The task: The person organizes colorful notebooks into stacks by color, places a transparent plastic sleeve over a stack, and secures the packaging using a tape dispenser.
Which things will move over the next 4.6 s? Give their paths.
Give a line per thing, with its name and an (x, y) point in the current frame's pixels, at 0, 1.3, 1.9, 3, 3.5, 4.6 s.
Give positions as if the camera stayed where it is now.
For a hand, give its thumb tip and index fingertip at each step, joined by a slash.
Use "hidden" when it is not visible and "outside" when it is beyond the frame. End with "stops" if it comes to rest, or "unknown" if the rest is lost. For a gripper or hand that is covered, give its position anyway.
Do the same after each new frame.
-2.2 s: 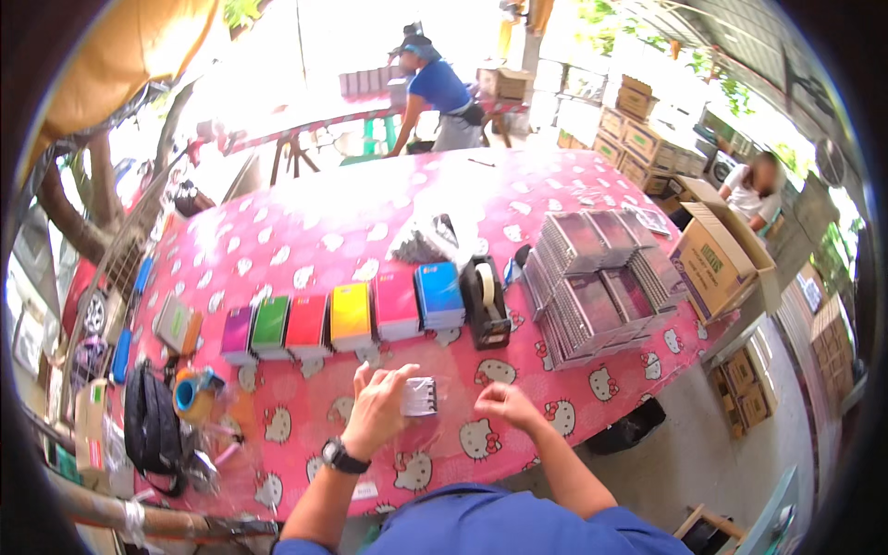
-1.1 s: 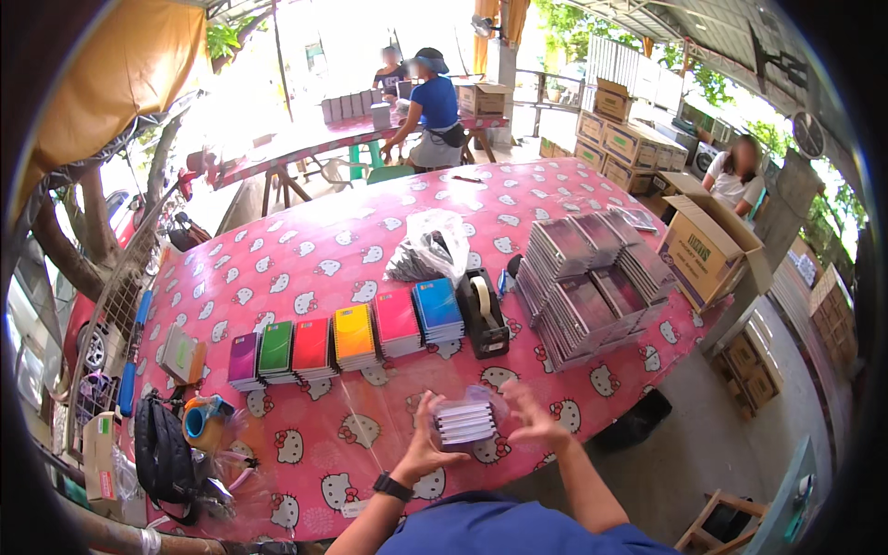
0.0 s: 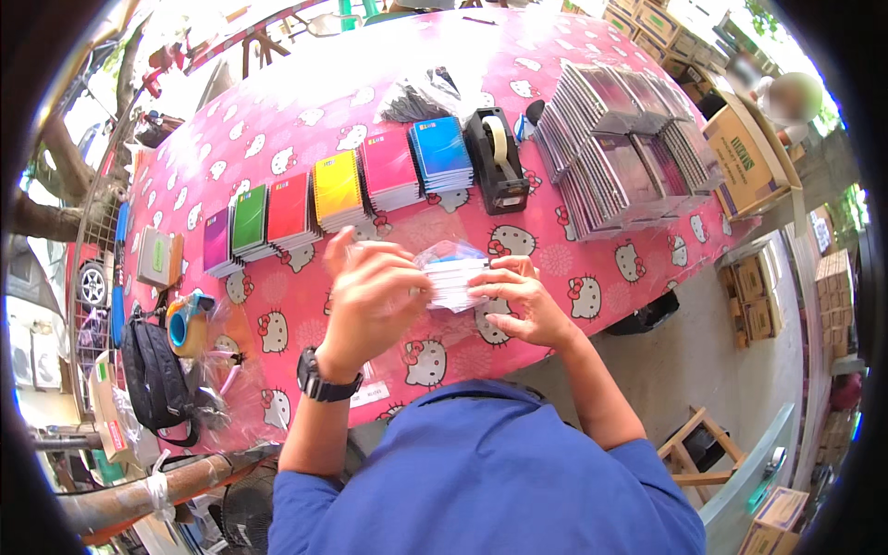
left hand: (427, 293)/(423, 286) (436, 326)/(455, 292) (448, 324)/(465, 286) (442, 279)/(428, 234) (454, 278)/(455, 249) (455, 314)/(465, 286)
right hand: (492, 324)/(475, 297) (515, 171)/(520, 168) (522, 204)/(523, 213) (485, 266)/(493, 240) (472, 262)/(468, 238) (465, 319)/(463, 297)

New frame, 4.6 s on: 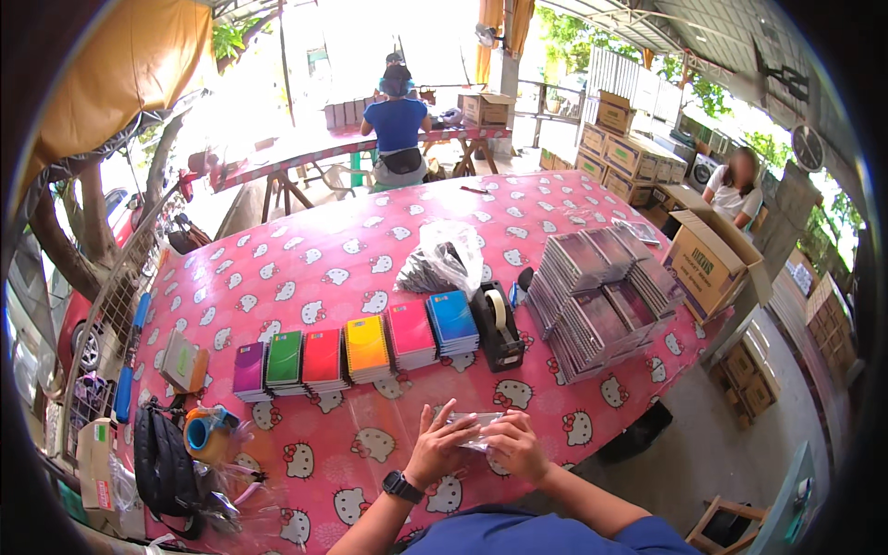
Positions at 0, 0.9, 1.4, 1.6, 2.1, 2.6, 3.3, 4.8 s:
left hand: (471, 451)/(479, 428) (463, 433)/(463, 426) (466, 422)/(423, 385) (467, 428)/(443, 407) (496, 465)/(488, 428) (489, 467)/(483, 429) (491, 462)/(489, 421) unknown
right hand: (481, 454)/(479, 435) (473, 442)/(482, 437) (472, 421)/(484, 409) (474, 417)/(480, 415) (505, 331)/(511, 340) (483, 380)/(483, 386) (474, 416)/(486, 413) (421, 465)/(413, 439)

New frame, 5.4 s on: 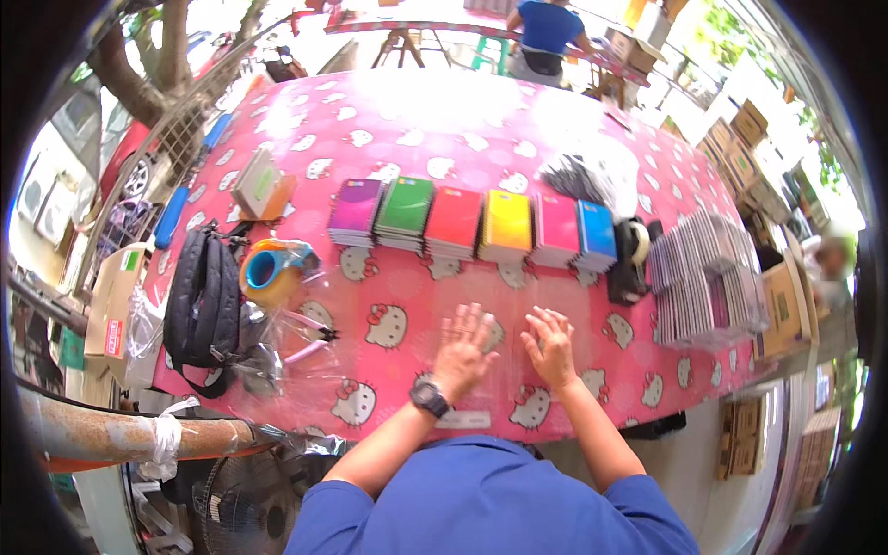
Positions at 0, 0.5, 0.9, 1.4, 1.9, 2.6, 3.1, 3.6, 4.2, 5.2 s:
purple spiral notebook: (355, 205) (368, 194) (440, 253) (473, 323) (483, 327) (474, 307) (476, 307) (465, 308) (470, 313) (474, 307)
green spiral notebook: (404, 205) (404, 205) (404, 205) (412, 205) (416, 199) (500, 332) (503, 323) (478, 306) hidden hidden
red spiral notebook: (454, 216) (454, 216) (454, 216) (454, 216) (454, 216) (454, 216) (467, 210) (499, 325) (506, 327) (503, 365)
yellow spiral notebook: (506, 219) (506, 219) (506, 219) (506, 219) (506, 219) (506, 219) (506, 219) (506, 219) (512, 214) (517, 321)
left hand: (496, 352)/(490, 317) (511, 360)/(514, 345) (469, 323)/(476, 300) (480, 319)/(472, 299) (485, 324)/(478, 303) (489, 330)/(479, 308) (486, 325)/(488, 306) (494, 330)/(456, 285) (490, 325)/(471, 289) (499, 329)/(455, 289)
right hand: (522, 335)/(526, 316) (350, 231)/(339, 207) (459, 252)/(464, 238) (408, 235)/(400, 214) (413, 218)/(413, 214) (440, 244)/(439, 224) (484, 226)/(493, 224) (523, 285)/(531, 276) (495, 247)/(486, 238) (551, 234)/(562, 226)

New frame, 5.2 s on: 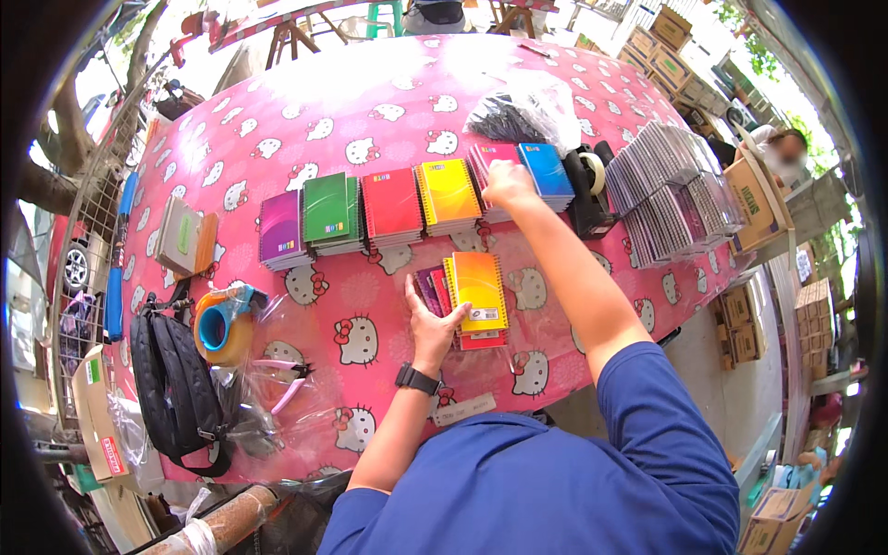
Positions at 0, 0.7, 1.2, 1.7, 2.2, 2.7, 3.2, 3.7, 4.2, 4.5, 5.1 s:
purple spiral notebook: (427, 293) (414, 292) (412, 289) (470, 270) (485, 305) (460, 299) (478, 304) (473, 302) hidden hidden hidden
red spiral notebook: (479, 340) (482, 343) (483, 347) (512, 284) hidden hidden hidden hidden hidden hidden hidden
yellow spiral notebook: (477, 290) (495, 292) (495, 333) (552, 287) hidden hidden hidden hidden hidden hidden hidden
pink spiral notebook: (495, 168) (456, 292) (442, 298) (500, 300) hidden hidden hidden hidden hidden hidden hidden
blue spiral notebook: (545, 171) (529, 162) (478, 277) (517, 310) (516, 341) (494, 334) (506, 344) (497, 341) (494, 311) (480, 298) (478, 298)
clear plastic wrapping sheet: (476, 312) (476, 312) (476, 312) (476, 312) (476, 312) (476, 312) (476, 312) (476, 312) (476, 312) (484, 302) (500, 305)
left hand: (461, 305)/(401, 279) (460, 304)/(396, 280) (434, 290)/(402, 277) (484, 334)/(454, 273) (503, 353)/(465, 303) (483, 348)/(444, 301) (473, 352)/(451, 305) (491, 345)/(457, 303) (489, 314)/(465, 291) (477, 292)/(445, 300) (467, 298)/(421, 292)
right hand: (482, 187)/(491, 174) (509, 182)/(537, 170) (501, 278)/(504, 261) (502, 322)/(517, 252) (509, 354)/(501, 288) (494, 349)/(486, 291) (492, 353)/(496, 287) (496, 348)/(486, 295) (516, 311)/(513, 267) (540, 283)/(543, 281) (516, 314)/(512, 304)

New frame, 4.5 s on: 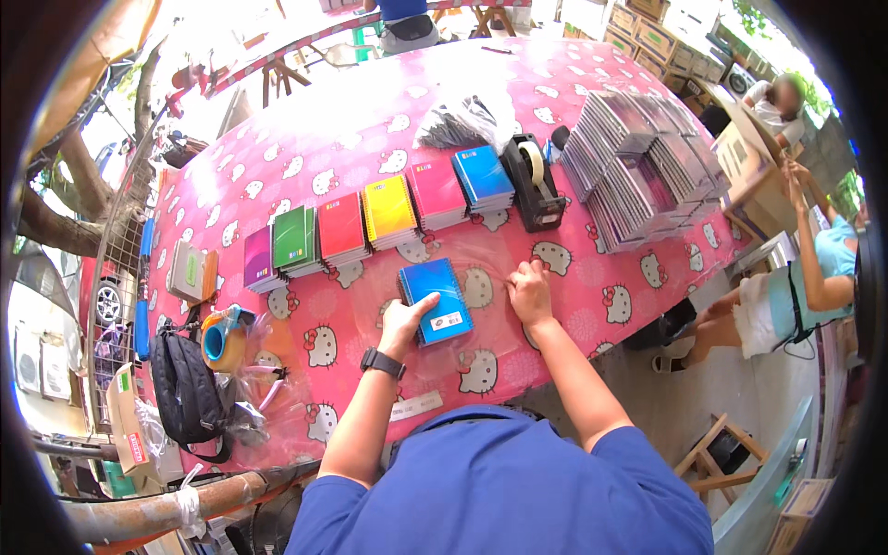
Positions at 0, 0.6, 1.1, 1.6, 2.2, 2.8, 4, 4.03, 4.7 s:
clear plastic wrapping sheet: (447, 305) (445, 307) (435, 299) (437, 303) (438, 302) (416, 310) (432, 301) (437, 298) (442, 301)
left hand: (434, 295)/(414, 305) (420, 302)/(389, 300) (443, 309)/(396, 293) (428, 303)/(407, 293) (417, 303)/(398, 290) (384, 326)/(377, 313) (405, 266)/(391, 241) (400, 262)/(383, 239) (437, 323)/(422, 283)
right hand: (506, 283)/(508, 280) (463, 314)/(459, 305) (434, 275)/(433, 257) (453, 307)/(458, 288) (443, 309)/(444, 270) (421, 312)/(416, 300) (432, 293)/(436, 298) (433, 293)/(438, 299) unknown

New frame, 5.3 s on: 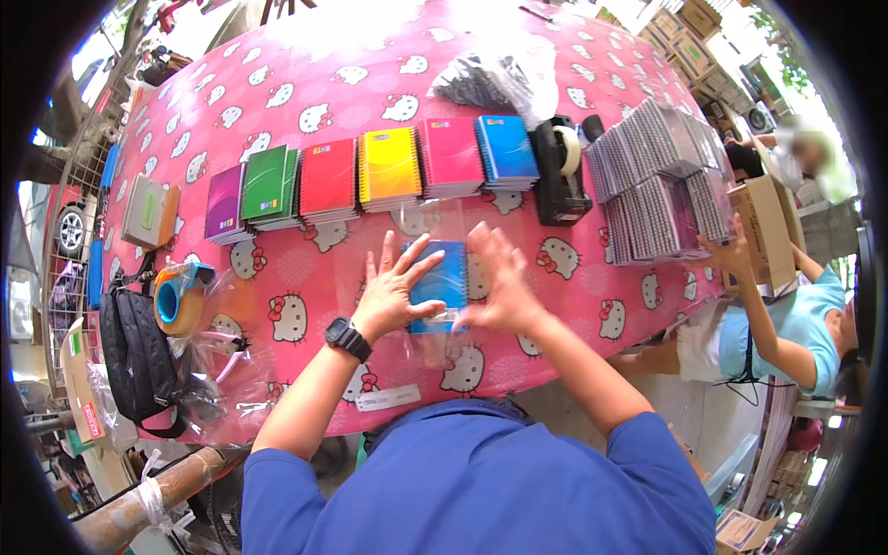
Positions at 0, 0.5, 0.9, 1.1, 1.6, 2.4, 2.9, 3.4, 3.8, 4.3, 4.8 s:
blue spiral notebook: (437, 286) (438, 284) (438, 282) (444, 286) (445, 281) (445, 308) stops
right hand: (464, 302)/(491, 224) (574, 204)/(588, 193) (549, 233)/(559, 226) (441, 259)/(453, 244) (484, 307)/(490, 283) (466, 329)/(465, 262) (480, 345)/(473, 308) (534, 255)/(526, 229) (577, 195)/(578, 199) (451, 278)/(463, 280) (459, 336)/(463, 320)

